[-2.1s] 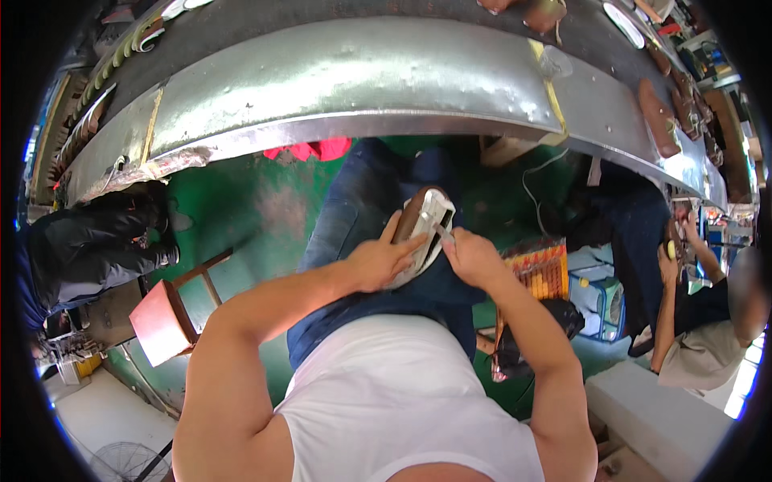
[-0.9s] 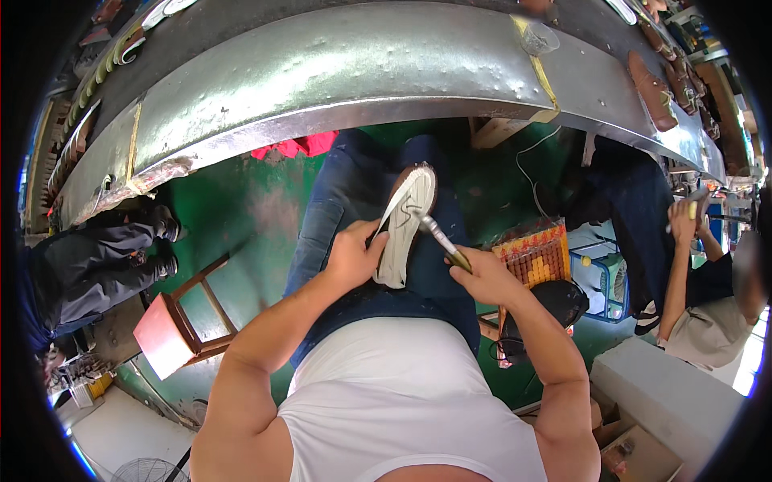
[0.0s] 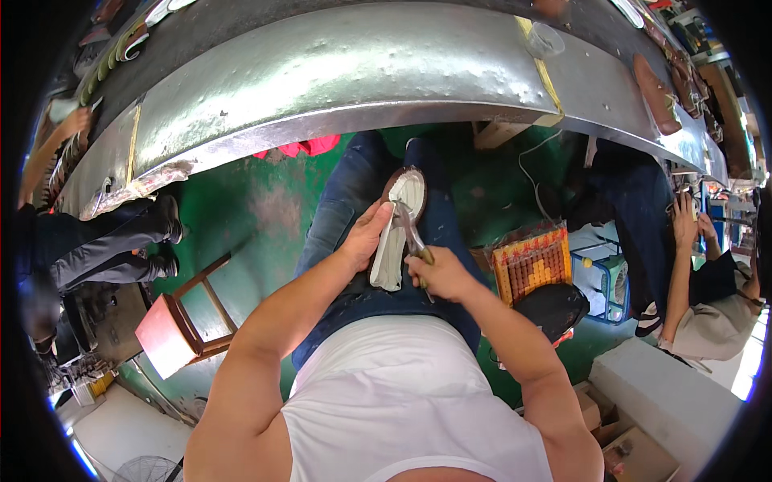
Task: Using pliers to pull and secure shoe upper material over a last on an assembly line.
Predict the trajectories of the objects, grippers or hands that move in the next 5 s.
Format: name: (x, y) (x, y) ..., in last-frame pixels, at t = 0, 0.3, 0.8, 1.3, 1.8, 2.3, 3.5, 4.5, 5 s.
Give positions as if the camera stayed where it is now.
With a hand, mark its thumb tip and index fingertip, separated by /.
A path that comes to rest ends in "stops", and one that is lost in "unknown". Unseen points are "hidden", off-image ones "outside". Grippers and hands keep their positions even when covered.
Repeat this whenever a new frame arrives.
metal lasting pliers: (414, 239) (437, 237) (441, 219) (419, 199) (437, 249) (424, 273) (542, 140) (590, 89) (584, 83)
brown shoe on a last: (397, 228) (403, 234) (403, 233) (404, 232) (396, 233) (401, 236) (382, 232) outside outside
left hand: (386, 202)/(399, 201) (408, 207)/(410, 196) (407, 209)/(408, 199) (412, 212)/(409, 199) (407, 216)/(411, 205) (409, 224)/(410, 206) (349, 268)/(361, 212) outside outside
right hand: (407, 260)/(409, 269) (450, 259)/(439, 265) (460, 246)/(456, 248) (438, 211)/(449, 217) (451, 267)/(455, 259) (440, 288)/(450, 276) (541, 162)/(547, 147) (593, 102)/(607, 101) (587, 101)/(602, 96)

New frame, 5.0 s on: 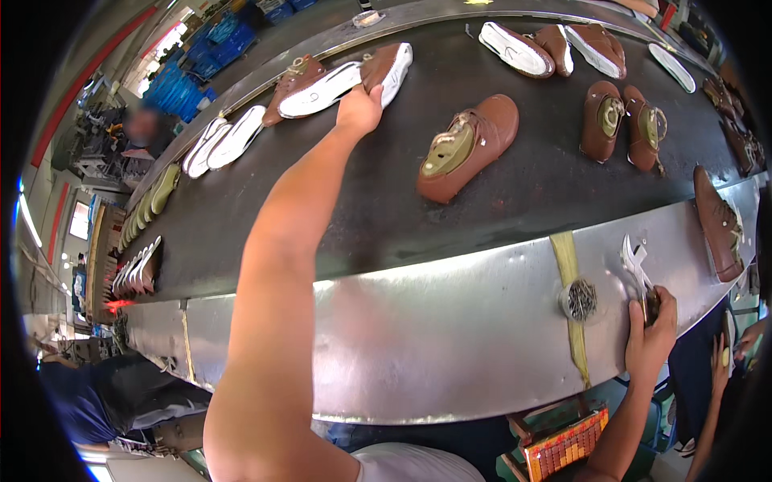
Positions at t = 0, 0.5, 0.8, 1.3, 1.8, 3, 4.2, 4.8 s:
metal lasting pliers: (639, 277) (635, 260) (580, 403) (445, 441) (435, 429) (447, 451) (470, 419) (488, 439)
brown shoe on a last: (385, 72) (273, 369) (399, 446) outside (428, 465) (423, 454) (428, 440) (442, 441)
left hand: (379, 87)/(361, 93) (258, 412)/(287, 361) (394, 474)/(367, 434) (408, 475)/(414, 470) (411, 432)/(412, 422) (410, 439)/(414, 409) (416, 441)/(416, 418) (429, 463)/(433, 420)
right hand: (639, 306)/(658, 290) (631, 290)/(653, 275) (565, 427)/(562, 407) (440, 468)/(450, 455) (431, 460)/(439, 444) (446, 473)/(445, 463) (441, 443)/(467, 429) (484, 464)/(490, 453)

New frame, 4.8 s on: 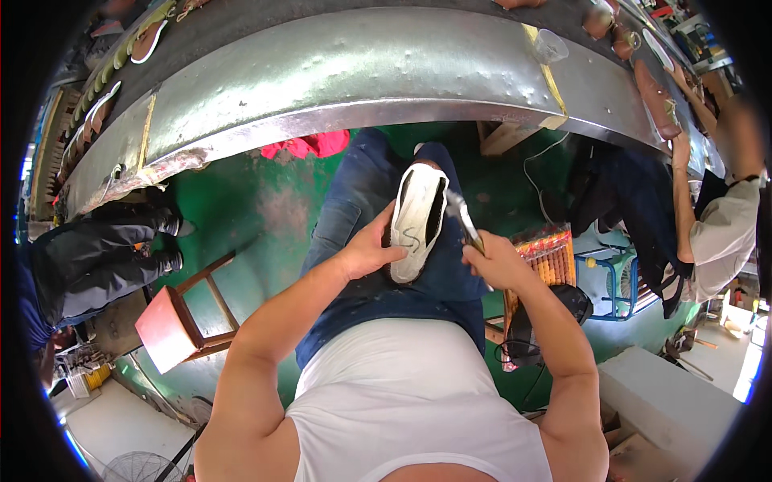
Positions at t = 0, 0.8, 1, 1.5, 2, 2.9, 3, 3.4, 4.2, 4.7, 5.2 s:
metal lasting pliers: (466, 222) (436, 218) (444, 212) (435, 195) (481, 213) (450, 237) (452, 231) (429, 231) (457, 198) (460, 216) (432, 254)
brown shoe on a last: (417, 222) (415, 216) (415, 217) (411, 217) (404, 193) (421, 234) (420, 233) (407, 230) stops
left hand: (404, 253)/(404, 200) (392, 204)/(391, 191) (408, 219)/(406, 187) (403, 236)/(387, 194) (392, 197)/(379, 164) (419, 229)/(406, 233) (409, 216)/(402, 217) (401, 206)/(406, 199) (427, 211)/(415, 202) stops
right hand: (465, 252)/(467, 246) (451, 244)/(457, 231) (456, 237)/(463, 227) (442, 212)/(455, 215) (477, 223)/(471, 230) (460, 256)/(463, 263) (457, 252)/(467, 262) (434, 250)/(445, 254) (460, 228)/(464, 240) (464, 239)/(474, 246) (449, 268)/(453, 256)

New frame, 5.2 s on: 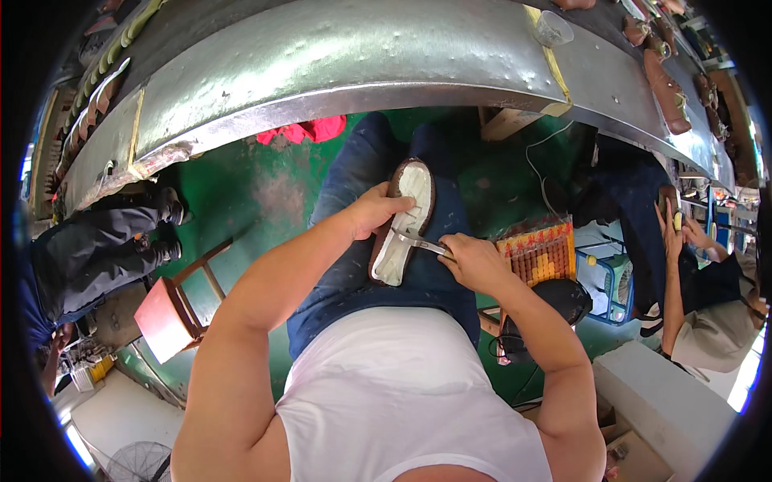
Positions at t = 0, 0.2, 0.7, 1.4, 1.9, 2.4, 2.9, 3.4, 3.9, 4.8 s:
metal lasting pliers: (425, 245) (440, 257) (425, 279) (425, 266) (447, 258) (474, 179) (474, 49) (484, 75) (481, 71) (452, 183)
brown shoe on a last: (402, 222) (407, 226) (408, 223) (409, 225) (412, 223) (363, 198) outside outside stops
brown shoe on a last: hidden hidden hidden hidden hidden outside outside outside outside (399, 226)
left hand: (416, 202)/(411, 194) (418, 221)/(407, 199) (413, 227)/(395, 184) (414, 230)/(399, 185) (405, 260)/(382, 215) (327, 234)/(347, 190) outside outside outside (397, 219)/(393, 197)
right hand: (442, 259)/(447, 247) (453, 273)/(460, 265) (458, 294)/(459, 283) (451, 279)/(458, 269) (460, 283)/(466, 275) (479, 208)/(492, 188) (487, 66)/(506, 47) (495, 90)/(513, 65) (495, 87)/(513, 60) (411, 199)/(437, 194)

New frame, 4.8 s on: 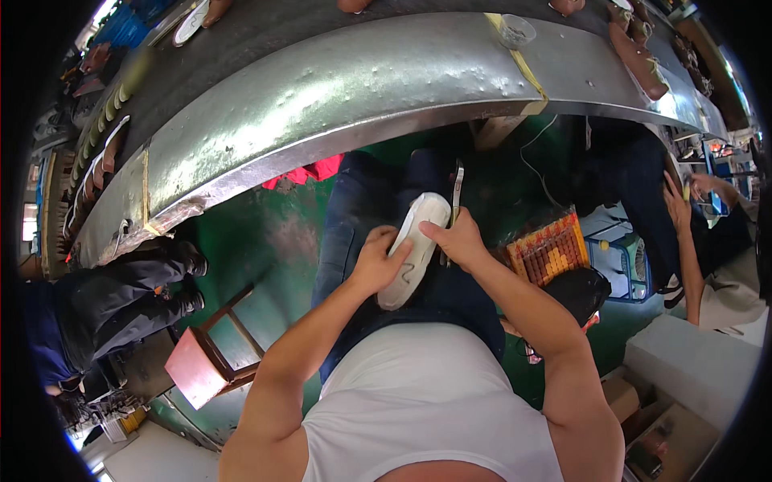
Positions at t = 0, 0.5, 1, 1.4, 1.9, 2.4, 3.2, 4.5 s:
metal lasting pliers: (456, 202) (454, 201) (450, 196) (444, 211) (451, 210) (451, 177) (435, 241) (433, 223)
left hand: (410, 245)/(403, 224) (390, 232)/(395, 238) (387, 242)/(402, 234) (394, 222)/(399, 214) (423, 213)/(414, 187) (415, 220)/(416, 181) (403, 219)/(399, 184) (404, 206)/(409, 184)
right hand: (420, 224)/(443, 215) (429, 238)/(440, 220) (418, 225)/(441, 212) (415, 255)/(446, 225) (439, 246)/(443, 225) (450, 212)/(451, 193) (441, 269)/(435, 265) (444, 250)/(454, 247)

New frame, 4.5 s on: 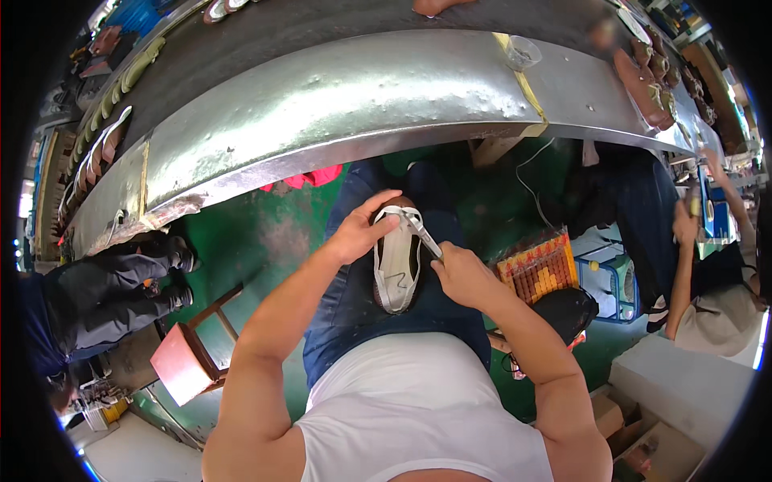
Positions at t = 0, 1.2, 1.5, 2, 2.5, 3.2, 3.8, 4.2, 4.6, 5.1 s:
metal lasting pliers: (423, 235) (420, 268) (419, 270) (421, 235) (436, 203) (475, 234) (433, 265) (424, 255) (430, 267) (431, 233)
brown shoe on a last: (397, 254) (414, 254) (408, 254) (408, 248) (406, 249) (382, 226) (407, 258) stops
left hand: (396, 217)/(402, 195) (396, 294)/(396, 246) (375, 238)/(399, 241) (389, 242)/(390, 222) (408, 257)/(407, 224) (372, 220)/(354, 187) (393, 252)/(388, 256) (384, 239)/(395, 237) (405, 239)/(402, 226) (419, 247)/(405, 235)
right hand: (433, 262)/(443, 259) (449, 286)/(439, 257) (442, 287)/(438, 273) (446, 255)/(442, 236) (439, 233)/(447, 237) (467, 251)/(466, 254) (449, 292)/(452, 287) (440, 278)/(451, 276) (431, 287)/(426, 293) (444, 253)/(457, 256)

